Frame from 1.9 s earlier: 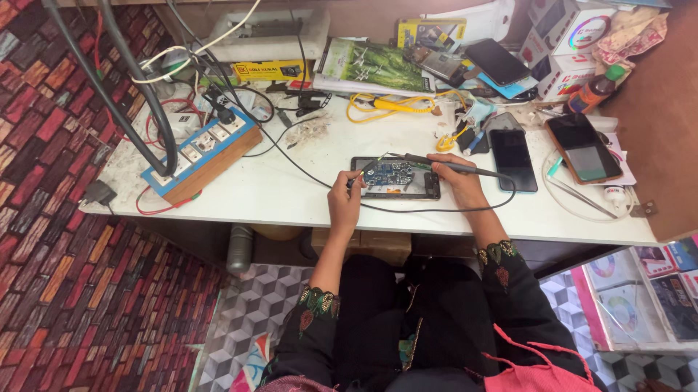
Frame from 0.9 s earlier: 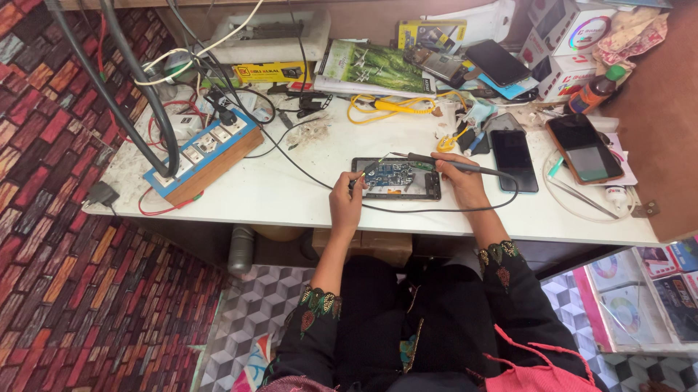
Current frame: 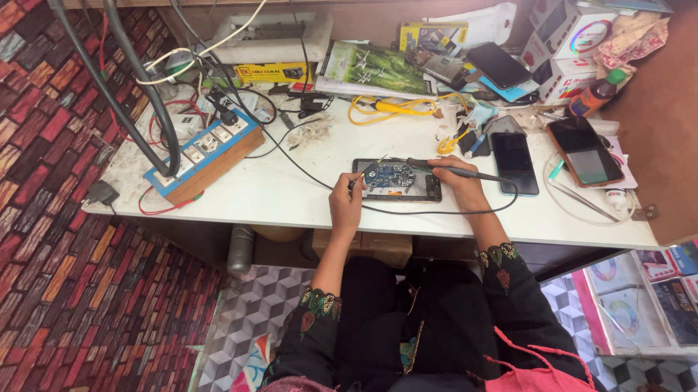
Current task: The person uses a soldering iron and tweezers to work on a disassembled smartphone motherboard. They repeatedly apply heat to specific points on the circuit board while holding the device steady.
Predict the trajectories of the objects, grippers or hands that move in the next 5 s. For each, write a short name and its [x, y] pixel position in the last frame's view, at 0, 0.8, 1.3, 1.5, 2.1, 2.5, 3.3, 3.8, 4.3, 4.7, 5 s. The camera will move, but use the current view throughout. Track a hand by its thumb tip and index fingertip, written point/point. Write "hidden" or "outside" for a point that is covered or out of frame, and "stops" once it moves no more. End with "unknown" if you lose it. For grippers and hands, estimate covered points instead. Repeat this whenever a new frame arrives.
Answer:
soldering iron with dark grey handle: [448, 170] [449, 167] [448, 168] [448, 167] [448, 167] [449, 166] [450, 166] [457, 159] stops
thin black pointed tool with green band: [362, 173] [363, 174] [364, 174] [363, 173] [362, 173] [364, 174] [360, 174] [348, 178] stops
right hand: [434, 173]/[429, 163] [436, 168]/[433, 160] [435, 170]/[432, 160] [435, 170]/[430, 161] [435, 170]/[431, 160] [435, 169]/[432, 159] [437, 167]/[433, 159] [450, 157]/[445, 151] stops

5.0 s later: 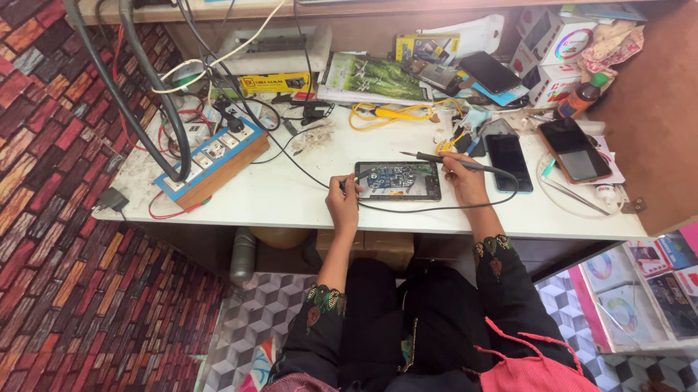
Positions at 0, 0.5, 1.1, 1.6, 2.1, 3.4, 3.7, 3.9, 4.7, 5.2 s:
soldering iron with dark grey handle: [455, 161] [454, 162] [453, 161] [454, 161] [452, 163] [449, 165] [448, 165] [449, 165] [439, 172] [436, 174]
left hand: [352, 177]/[353, 181] [351, 178]/[352, 180] [353, 179]/[355, 182] [346, 175]/[350, 180] [352, 176]/[354, 183] [339, 181]/[343, 189] [339, 181]/[342, 188] [339, 181]/[342, 189] [329, 170]/[334, 183] [333, 172]/[336, 184]
right hand: [446, 159]/[441, 154] [445, 160]/[440, 156] [445, 158]/[440, 154] [445, 158]/[439, 154] [445, 160]/[441, 157] [443, 162]/[439, 161] [444, 162]/[439, 161] [444, 162]/[440, 160] [431, 175]/[425, 169] [428, 177]/[422, 171]

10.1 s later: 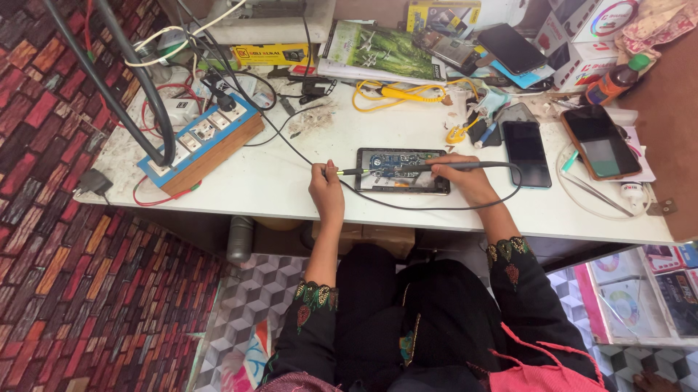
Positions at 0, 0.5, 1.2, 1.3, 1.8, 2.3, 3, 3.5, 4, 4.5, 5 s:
soldering iron with dark grey handle: [445, 166] [452, 158] [450, 159] [449, 159] [449, 159] [450, 157] [458, 156] stops
thin black pointed tool with green band: [345, 172] [344, 164] [361, 165] [360, 165] [358, 164] [358, 165] [348, 164] stops
left hand: [330, 162]/[333, 175] [334, 163]/[334, 168] [360, 169]/[359, 170] [357, 169]/[357, 168] [356, 170]/[354, 170] [357, 170]/[355, 170] [343, 165]/[342, 168] stops
right hand: [436, 169]/[429, 163] [443, 159]/[437, 153] [437, 163]/[432, 152] [437, 163]/[431, 153] [437, 160]/[432, 151] [439, 158]/[434, 149] [448, 153]/[440, 148] stops

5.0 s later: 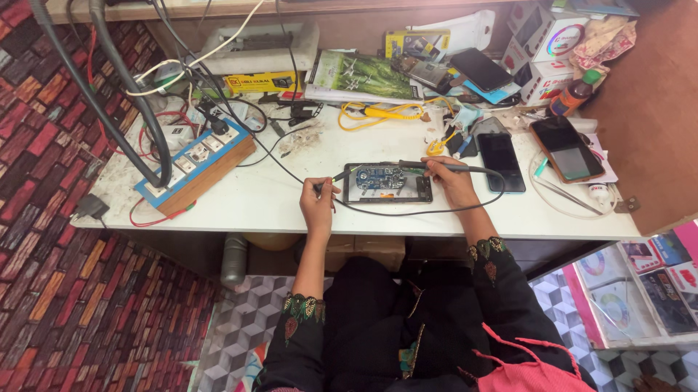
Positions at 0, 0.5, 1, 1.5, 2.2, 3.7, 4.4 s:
thin black pointed tool with green band: [334, 180] [334, 180] [334, 180] [335, 181] [333, 180] [328, 163] [325, 180]
left hand: [330, 180]/[329, 184] [330, 180]/[329, 183] [331, 180]/[330, 185] [330, 180]/[329, 185] [330, 180]/[330, 184] [321, 168]/[322, 166] [320, 184]/[321, 183]

